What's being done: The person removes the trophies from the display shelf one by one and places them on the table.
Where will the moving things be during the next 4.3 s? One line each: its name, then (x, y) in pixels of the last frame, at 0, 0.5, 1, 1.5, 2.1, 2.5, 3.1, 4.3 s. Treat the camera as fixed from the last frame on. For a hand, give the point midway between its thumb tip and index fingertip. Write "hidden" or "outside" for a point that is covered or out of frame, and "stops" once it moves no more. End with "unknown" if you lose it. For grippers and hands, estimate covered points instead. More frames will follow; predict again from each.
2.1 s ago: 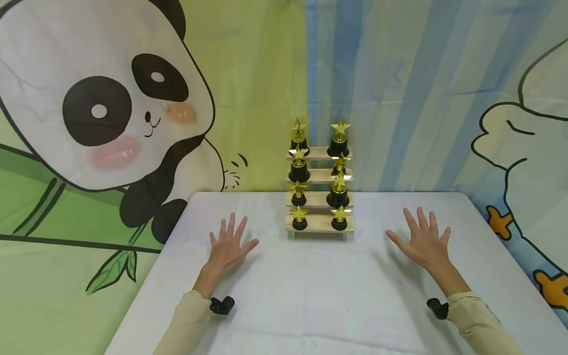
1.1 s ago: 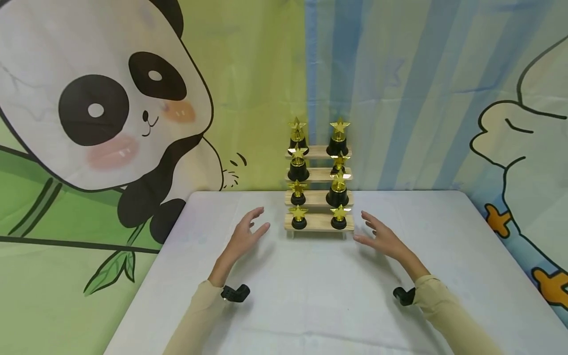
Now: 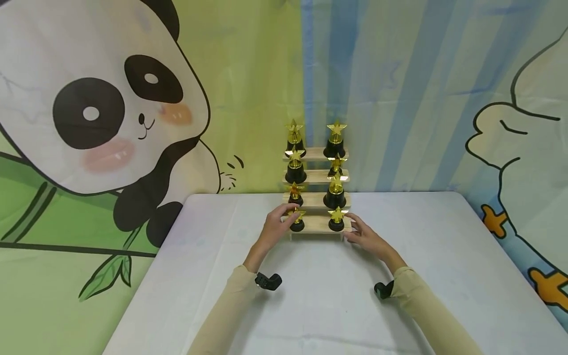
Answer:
small gold star trophy: (297, 221) (296, 221) (298, 226) (306, 239) (318, 248) (337, 253) (343, 257) (346, 261)
left hand: (297, 211) (296, 212) (297, 217) (306, 230) (318, 239) (338, 243) (345, 247) (350, 257)

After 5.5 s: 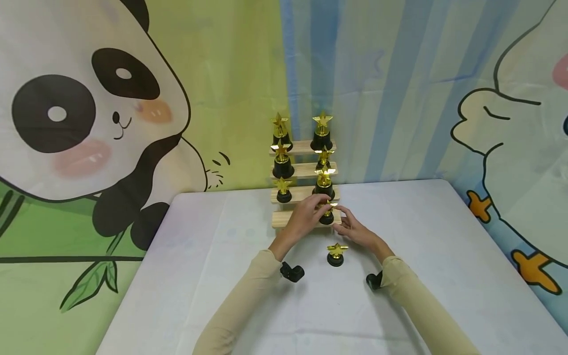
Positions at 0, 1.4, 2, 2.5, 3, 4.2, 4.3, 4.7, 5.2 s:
small gold star trophy: (327, 213) (307, 223) (306, 241) (308, 247) (307, 254) (307, 260) stops
left hand: (329, 203) (306, 213) (306, 231) (307, 238) (306, 246) (306, 255) stops

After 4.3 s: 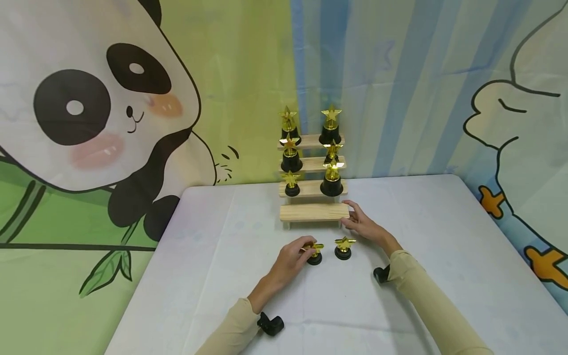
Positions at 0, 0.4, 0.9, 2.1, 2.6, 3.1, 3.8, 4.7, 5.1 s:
left hand: (314, 248) (314, 249) (314, 249) (315, 251) (308, 241) (284, 184) (289, 169) (293, 175) (293, 175)

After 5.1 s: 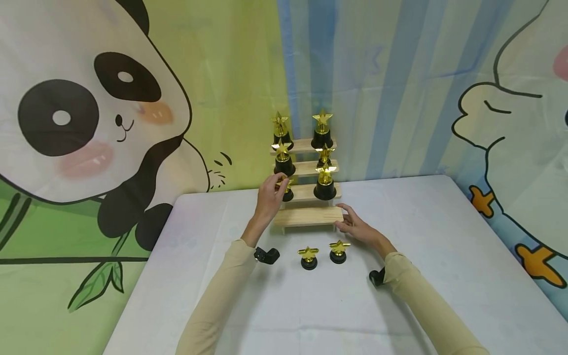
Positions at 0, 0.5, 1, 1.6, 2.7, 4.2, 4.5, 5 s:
small gold star trophy: (287, 189) (287, 190) (282, 190) (263, 202) (273, 250) (278, 258) stops
left hand: (286, 179) (286, 179) (281, 179) (261, 190) (274, 240) (277, 255) (277, 256) (261, 236)

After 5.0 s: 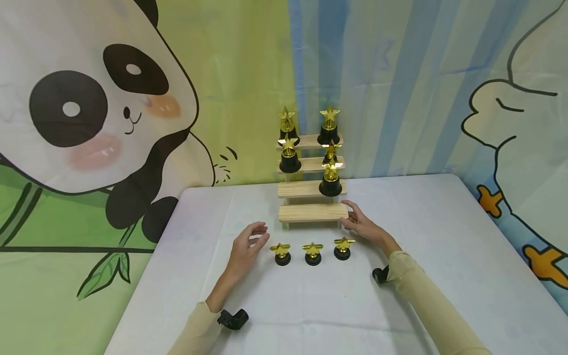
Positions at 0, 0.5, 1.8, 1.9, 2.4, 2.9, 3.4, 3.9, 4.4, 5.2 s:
large gold star trophy: (330, 180) (330, 180) (330, 180) (330, 180) (330, 181) (326, 180) (311, 184) (290, 198) (267, 203) (251, 229)
left hand: (265, 231) (257, 207) (325, 155) (327, 157) (332, 165) (328, 163) (310, 168) (286, 182) (260, 188) (245, 215)

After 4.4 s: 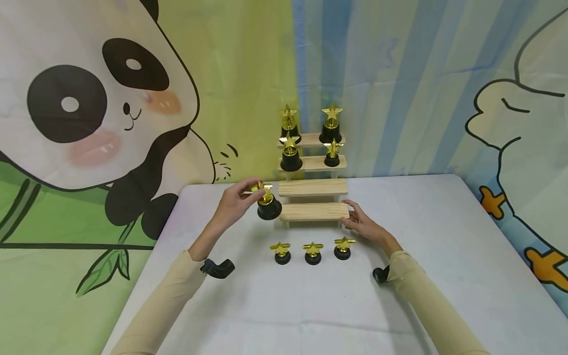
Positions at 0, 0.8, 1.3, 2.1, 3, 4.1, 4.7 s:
large gold star trophy: (267, 202) (251, 228) (249, 240) (252, 249) stops
left hand: (261, 187) (245, 214) (243, 228) (249, 238) (249, 242) (245, 238) (248, 206)

